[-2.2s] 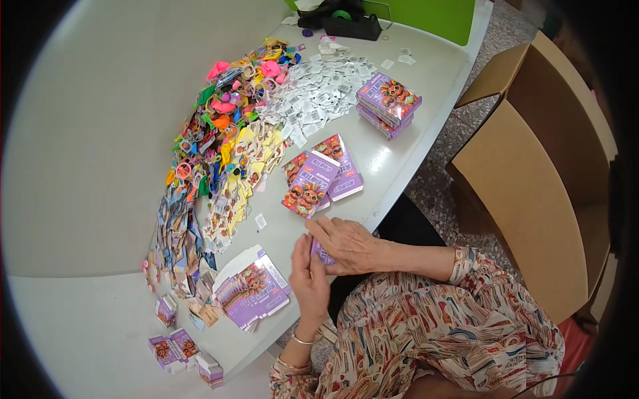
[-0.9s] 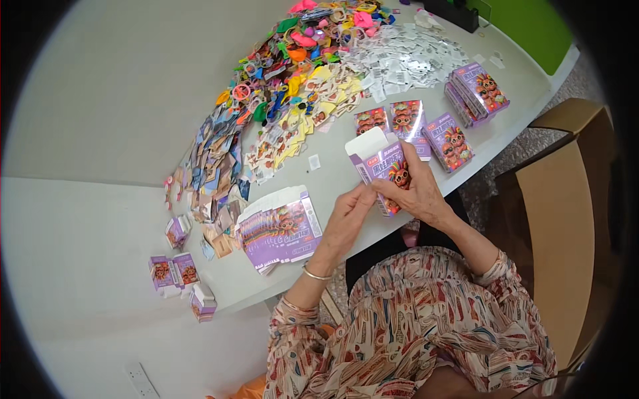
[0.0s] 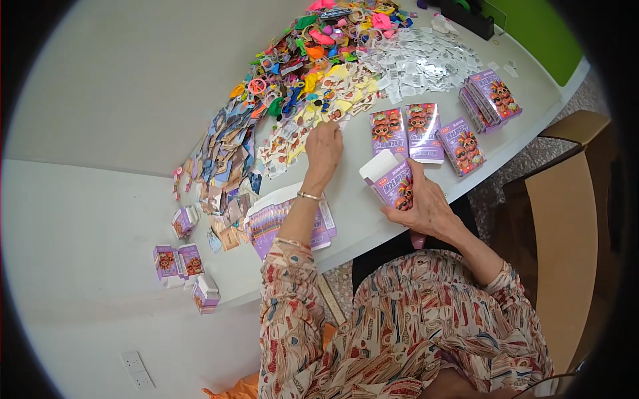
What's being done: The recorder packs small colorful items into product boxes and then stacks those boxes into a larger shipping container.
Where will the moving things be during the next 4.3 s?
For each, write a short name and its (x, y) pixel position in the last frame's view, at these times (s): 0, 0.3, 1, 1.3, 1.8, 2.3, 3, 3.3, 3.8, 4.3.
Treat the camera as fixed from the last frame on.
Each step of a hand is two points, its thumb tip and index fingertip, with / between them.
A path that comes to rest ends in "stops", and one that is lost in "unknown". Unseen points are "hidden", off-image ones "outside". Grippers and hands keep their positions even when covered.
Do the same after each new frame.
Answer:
pale pink card: hidden hidden (347, 136) (348, 137) (349, 136) (350, 135) (334, 145) (357, 177) (385, 169) hidden
left hand: (336, 132)/(335, 131) (338, 122)/(336, 123) (338, 143)/(332, 139) (345, 146)/(328, 138) (351, 147)/(329, 137) (360, 147)/(331, 136) (320, 143)/(314, 137) (342, 169)/(344, 160) (384, 176)/(388, 152) (331, 116)/(324, 114)
right hand: (388, 211)/(409, 159) (389, 209)/(410, 158) (388, 211)/(407, 160) (390, 210)/(408, 160) (390, 210)/(408, 159) (390, 208)/(408, 159) (390, 211)/(407, 158) (388, 219)/(399, 163) (385, 216)/(397, 162) (382, 211)/(402, 157)

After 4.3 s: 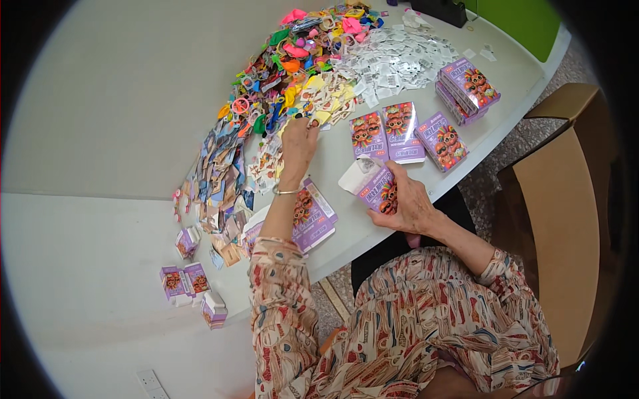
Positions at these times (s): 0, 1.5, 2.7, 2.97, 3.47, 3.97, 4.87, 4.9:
purple product box: (377, 191) (374, 192) (378, 200) (378, 196) (376, 192) (371, 195) (363, 191) (363, 190)
green toy with yellow string: (259, 125) (259, 125) (259, 125) (259, 125) (259, 125) (270, 119) (278, 157) (283, 160)
left hand: (317, 126)/(311, 124) (350, 85)/(345, 81) (358, 188)/(360, 178) (264, 174)/(265, 171) (264, 179)/(258, 179) (273, 122)/(268, 120) (263, 164)/(271, 155) (269, 166)/(277, 158)
right hand: (373, 214)/(387, 159) (372, 215)/(383, 170) (370, 218)/(378, 169) (370, 215)/(379, 164) (373, 212)/(381, 166) (368, 215)/(377, 170) (363, 212)/(373, 164) (363, 212)/(373, 163)

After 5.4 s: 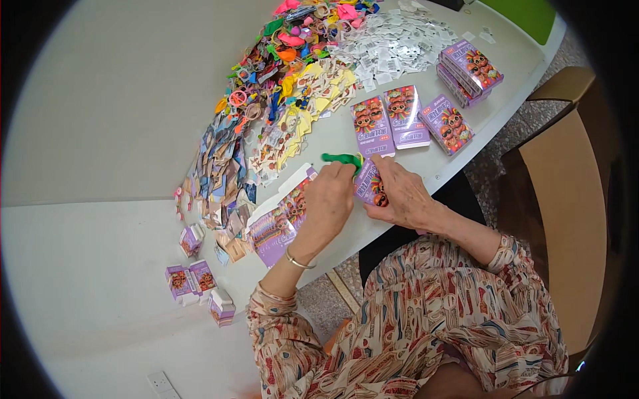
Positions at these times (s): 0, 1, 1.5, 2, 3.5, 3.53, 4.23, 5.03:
purple product box: (372, 184) (373, 176) (377, 178) (378, 184) (391, 167) (392, 167) (395, 167) (395, 178)
green toy with yellow string: (342, 160) (355, 151) (363, 154) hidden (370, 158) (371, 157) (373, 161) (382, 166)
left hand: (347, 176)/(349, 168) (348, 163)/(346, 148) (361, 172)/(358, 163) (376, 175)/(375, 173) (364, 178)/(359, 165) (367, 178)/(361, 164) (367, 175)/(359, 162) (379, 175)/(375, 157)
right hand: (371, 205)/(376, 155) (372, 198)/(378, 146) (373, 199)/(379, 147) (372, 202)/(376, 152) (383, 185)/(388, 137) (383, 185)/(389, 137) (389, 186)/(390, 139) (396, 199)/(387, 149)

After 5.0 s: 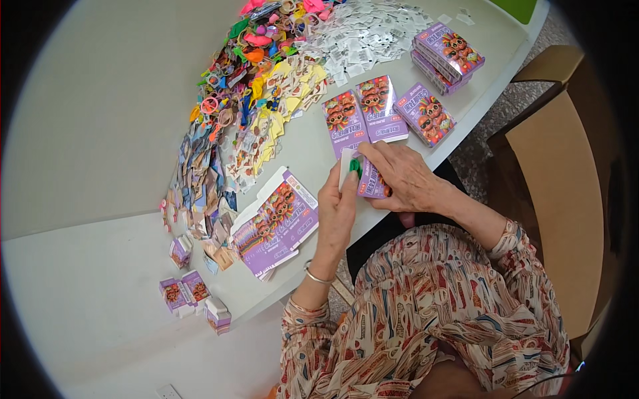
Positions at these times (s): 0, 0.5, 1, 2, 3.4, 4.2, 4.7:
purple product box: (372, 177) (372, 177) (367, 179) (368, 176) (427, 87) stops
purple product box: (345, 122) (345, 122) (345, 122) (345, 122) (345, 194) (342, 178) (339, 176)
left hand: (355, 175)/(351, 155) (360, 182)/(348, 159) (348, 174)/(348, 160) (353, 191)/(347, 173) (304, 167)/(324, 168) (247, 144)/(244, 142) (254, 163)/(263, 157)
right hand: (377, 196)/(362, 147) (373, 194)/(363, 140) (374, 200)/(364, 148) (366, 198)/(357, 145) (365, 206)/(349, 160) (345, 198)/(353, 161) (343, 195)/(351, 158)

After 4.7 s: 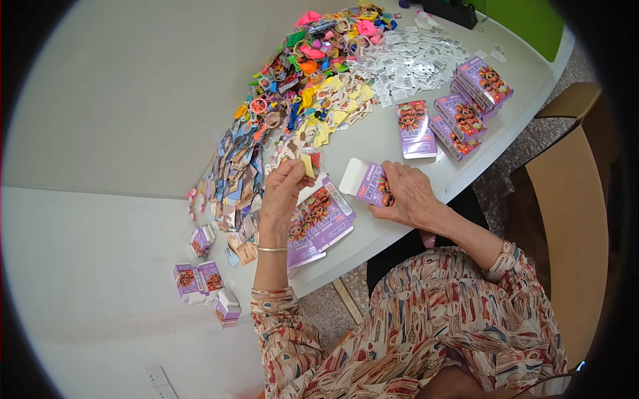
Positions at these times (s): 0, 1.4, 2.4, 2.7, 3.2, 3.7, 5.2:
purple product box: (376, 187) (385, 188) (383, 188) (386, 187) (384, 197) (382, 196) (388, 189)
left hand: (299, 164)/(308, 160) (306, 133)/(303, 133) (360, 180)/(361, 172) (352, 164)/(357, 159) (386, 100)/(380, 93) (394, 81)/(388, 78) (272, 200)/(264, 201)

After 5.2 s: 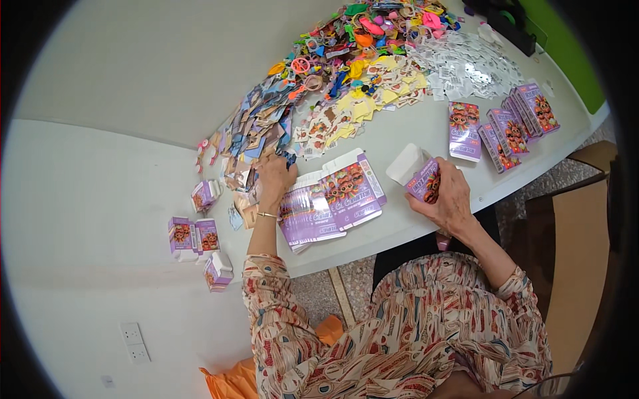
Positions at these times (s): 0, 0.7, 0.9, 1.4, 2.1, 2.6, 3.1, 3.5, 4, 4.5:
dark red foil packet: hidden (303, 140) (327, 137) (352, 129) stops
glossy brown card: hidden hidden hidden hidden hidden (305, 127) (346, 125) (408, 166) hidden hidden
left hand: (293, 165)/(285, 164) (290, 142)/(294, 140) (309, 140)/(315, 136) (283, 177)/(272, 179) (280, 147)/(276, 144) (308, 149)/(307, 144) (320, 133)/(324, 130) (392, 172)/(393, 158) (406, 179)/(409, 161) (418, 181)/(424, 167)
right hand: (414, 197)/(436, 157) (413, 196)/(432, 158) (412, 196)/(432, 158) (418, 198)/(438, 156) (418, 195)/(438, 158) (417, 197)/(436, 159) (414, 196)/(436, 157) (416, 199)/(435, 160) (416, 199)/(429, 157) (425, 205)/(436, 157)

